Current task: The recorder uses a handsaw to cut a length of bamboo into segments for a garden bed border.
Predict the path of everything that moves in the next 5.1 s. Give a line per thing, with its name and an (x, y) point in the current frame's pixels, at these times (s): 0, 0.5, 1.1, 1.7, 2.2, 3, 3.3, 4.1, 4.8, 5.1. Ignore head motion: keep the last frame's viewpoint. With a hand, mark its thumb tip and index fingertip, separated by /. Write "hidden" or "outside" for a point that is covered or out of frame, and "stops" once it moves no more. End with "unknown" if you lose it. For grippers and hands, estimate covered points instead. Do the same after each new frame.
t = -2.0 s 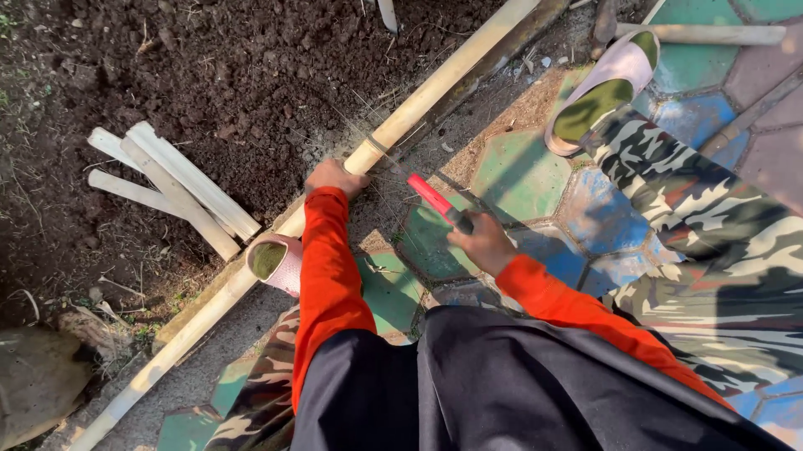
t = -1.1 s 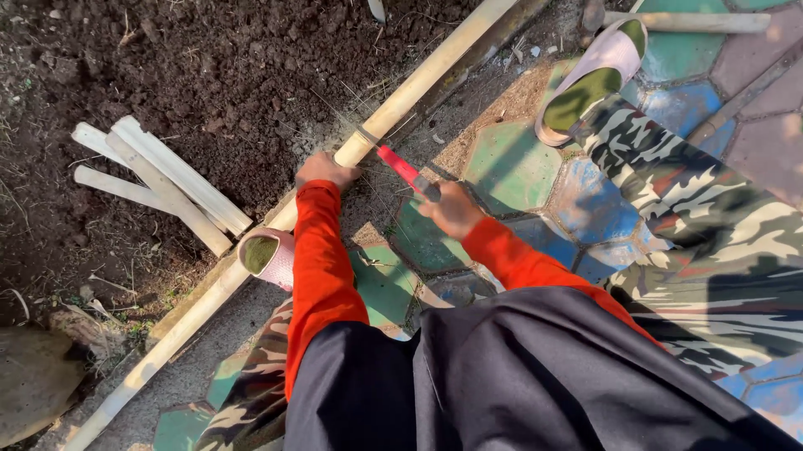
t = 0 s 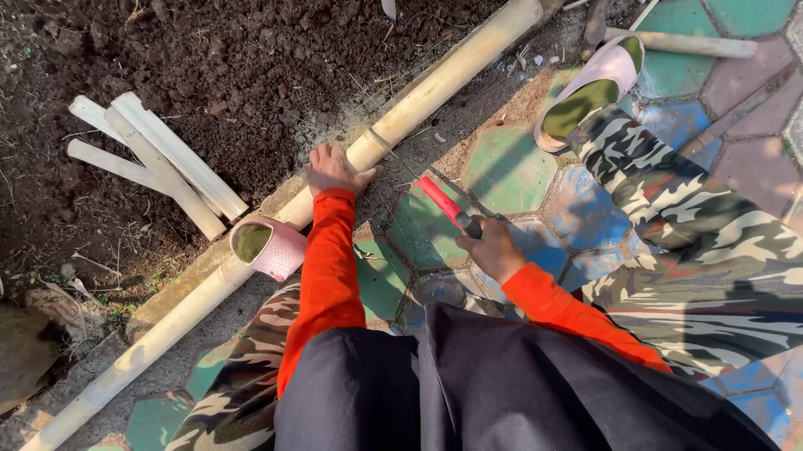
red-handled handsaw: (427, 185) (431, 194) (397, 154) (414, 167) (443, 201) (447, 202) (445, 200) (447, 199) (399, 133) (436, 175)
left hand: (381, 178)/(342, 161) (383, 182)/(345, 163) (376, 183)/(347, 171) (370, 181)/(346, 168) (366, 182)/(342, 171) (363, 176)/(345, 173) stops
right hand: (455, 237)/(461, 234) (456, 238)/(466, 235) (429, 208)/(439, 204) (445, 230)/(454, 226) (476, 266)/(483, 260) (479, 261)/(487, 259) (473, 252)/(480, 241) (477, 253)/(487, 248) (435, 194)/(441, 194) (452, 220)/(459, 217)

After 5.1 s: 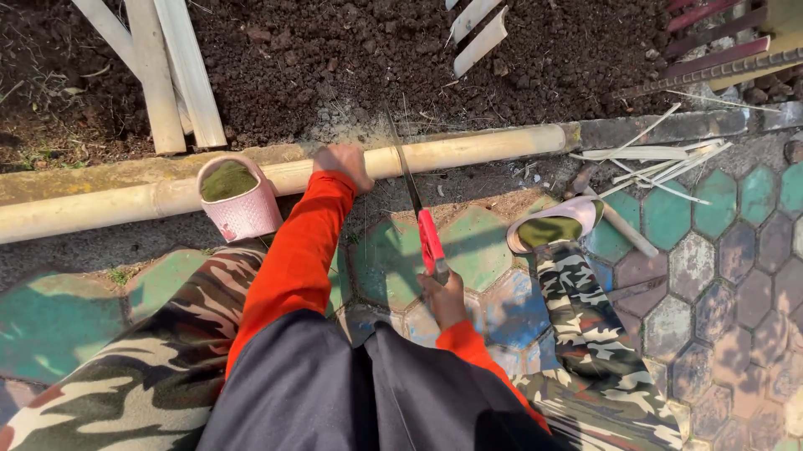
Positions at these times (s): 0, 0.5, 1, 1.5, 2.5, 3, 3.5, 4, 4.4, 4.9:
red-handled handsaw: (425, 218) (420, 204) (422, 206) (421, 197) (412, 167) (407, 149) (399, 137) (402, 129) (416, 196) (419, 183)
right hand: (418, 264)/(425, 264) (414, 249)/(421, 249) (417, 252)/(423, 254) (413, 248)/(419, 250) (409, 227)/(414, 229) (407, 216)/(412, 221) (401, 201)/(406, 206) (400, 193)/(406, 196) (413, 246)/(417, 249) (413, 236)/(420, 238)

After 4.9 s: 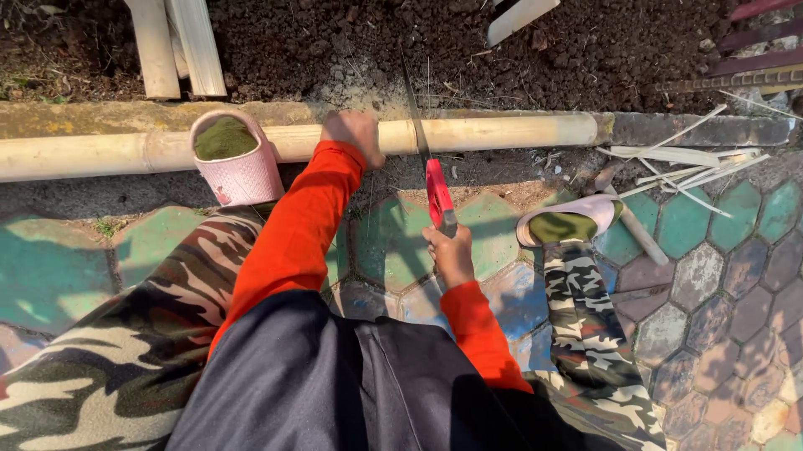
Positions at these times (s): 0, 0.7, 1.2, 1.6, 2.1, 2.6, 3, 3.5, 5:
red-handled handsaw: (434, 169) (420, 123) (430, 141) (428, 135) (419, 134) (414, 121) (415, 126) (429, 180) (418, 134)
right hand: (422, 225)/(428, 228) (415, 194)/(420, 198) (421, 209)/(427, 215) (420, 205)/(426, 208) (414, 205)/(418, 207) (407, 190)/(415, 192) (408, 189)/(411, 193) (421, 242)/(426, 245) (412, 202)/(418, 205)

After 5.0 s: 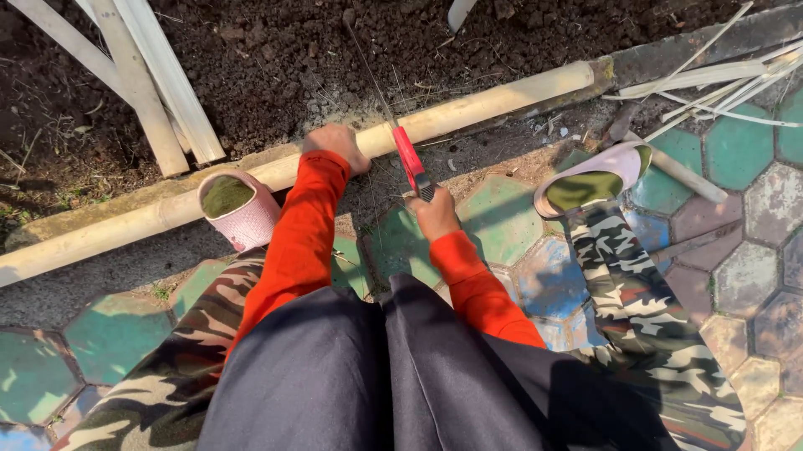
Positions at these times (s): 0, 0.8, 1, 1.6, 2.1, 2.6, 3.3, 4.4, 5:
red-handled handsaw: (400, 135) (419, 168) (397, 133) (405, 134) (404, 137) (410, 152) (408, 147) (404, 131) (425, 181)
right hand: (412, 201)/(419, 202) (425, 226)/(431, 227) (410, 197)/(416, 198) (412, 206)/(420, 207) (413, 209)/(419, 209) (417, 215)/(422, 213) (418, 212)/(425, 211) (417, 210)/(424, 211) (430, 238)/(435, 238)

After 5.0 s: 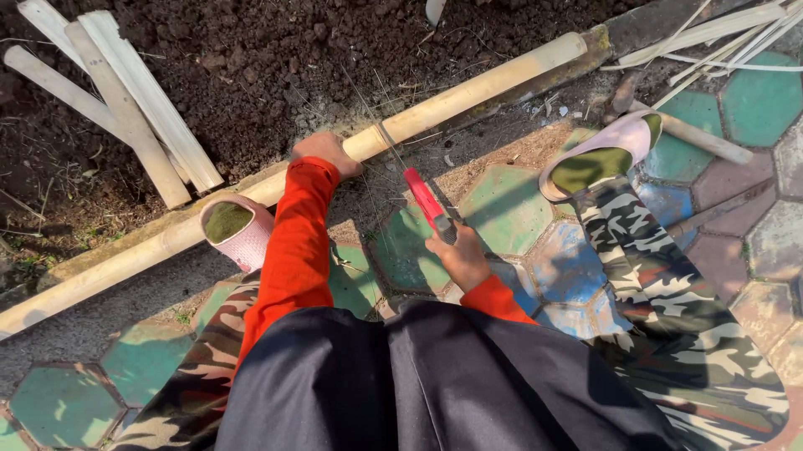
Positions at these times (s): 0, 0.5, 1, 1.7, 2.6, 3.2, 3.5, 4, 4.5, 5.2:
red-handled handsaw: (413, 177) (405, 174) (410, 173) (376, 128) (409, 171) (397, 179) (396, 174) (411, 195) (406, 191) (395, 148)
left hand: (351, 165)/(332, 157) (347, 161)/(326, 152) (350, 165)/(328, 160) (348, 160)/(326, 151) (352, 165)/(332, 160) (373, 180)/(332, 152) (352, 178)/(329, 151) (350, 173)/(328, 156) (354, 169)/(333, 150) (359, 166)/(335, 144)
right hand: (424, 234)/(430, 233) (417, 230)/(424, 226) (424, 235)/(431, 231) (393, 190)/(400, 190) (421, 230)/(427, 230) (414, 231)/(422, 224) (410, 232)/(421, 225) (422, 247)/(435, 235) (419, 238)/(422, 236) (409, 211)/(415, 206)

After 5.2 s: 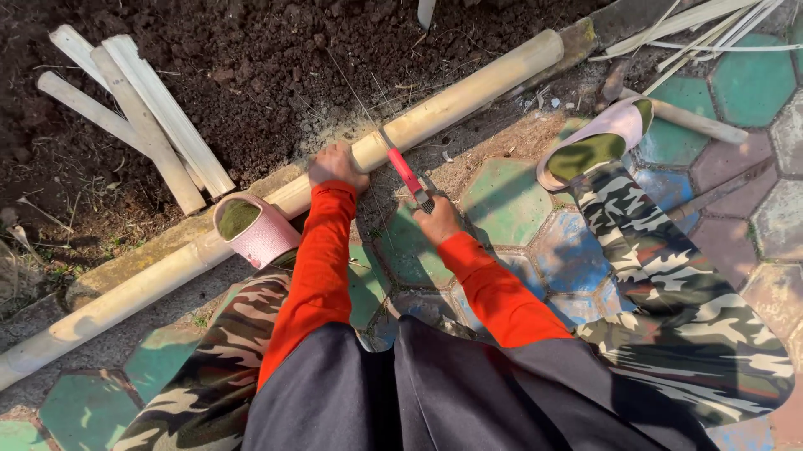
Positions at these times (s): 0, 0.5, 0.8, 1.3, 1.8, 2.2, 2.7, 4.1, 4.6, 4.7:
red-handled handsaw: (397, 157) (394, 158) (425, 203) (424, 194) (432, 193) (441, 211) (449, 195) (387, 134) (393, 132) (407, 163)
left hand: (364, 176)/(341, 157) (380, 168)/(338, 146) (343, 149)/(311, 128) (342, 148)/(311, 130) (342, 143)/(309, 123) (339, 141)/(308, 122) (353, 151)/(322, 151) (365, 175)/(337, 165) stops
right hand: (414, 215)/(419, 210) (418, 218)/(426, 213) (440, 251)/(447, 244) (442, 247)/(449, 243) (444, 242)/(450, 240) (454, 258)/(455, 244) (465, 254)/(473, 253) (412, 194)/(421, 197) (417, 201)/(428, 205) (424, 218)/(432, 216)

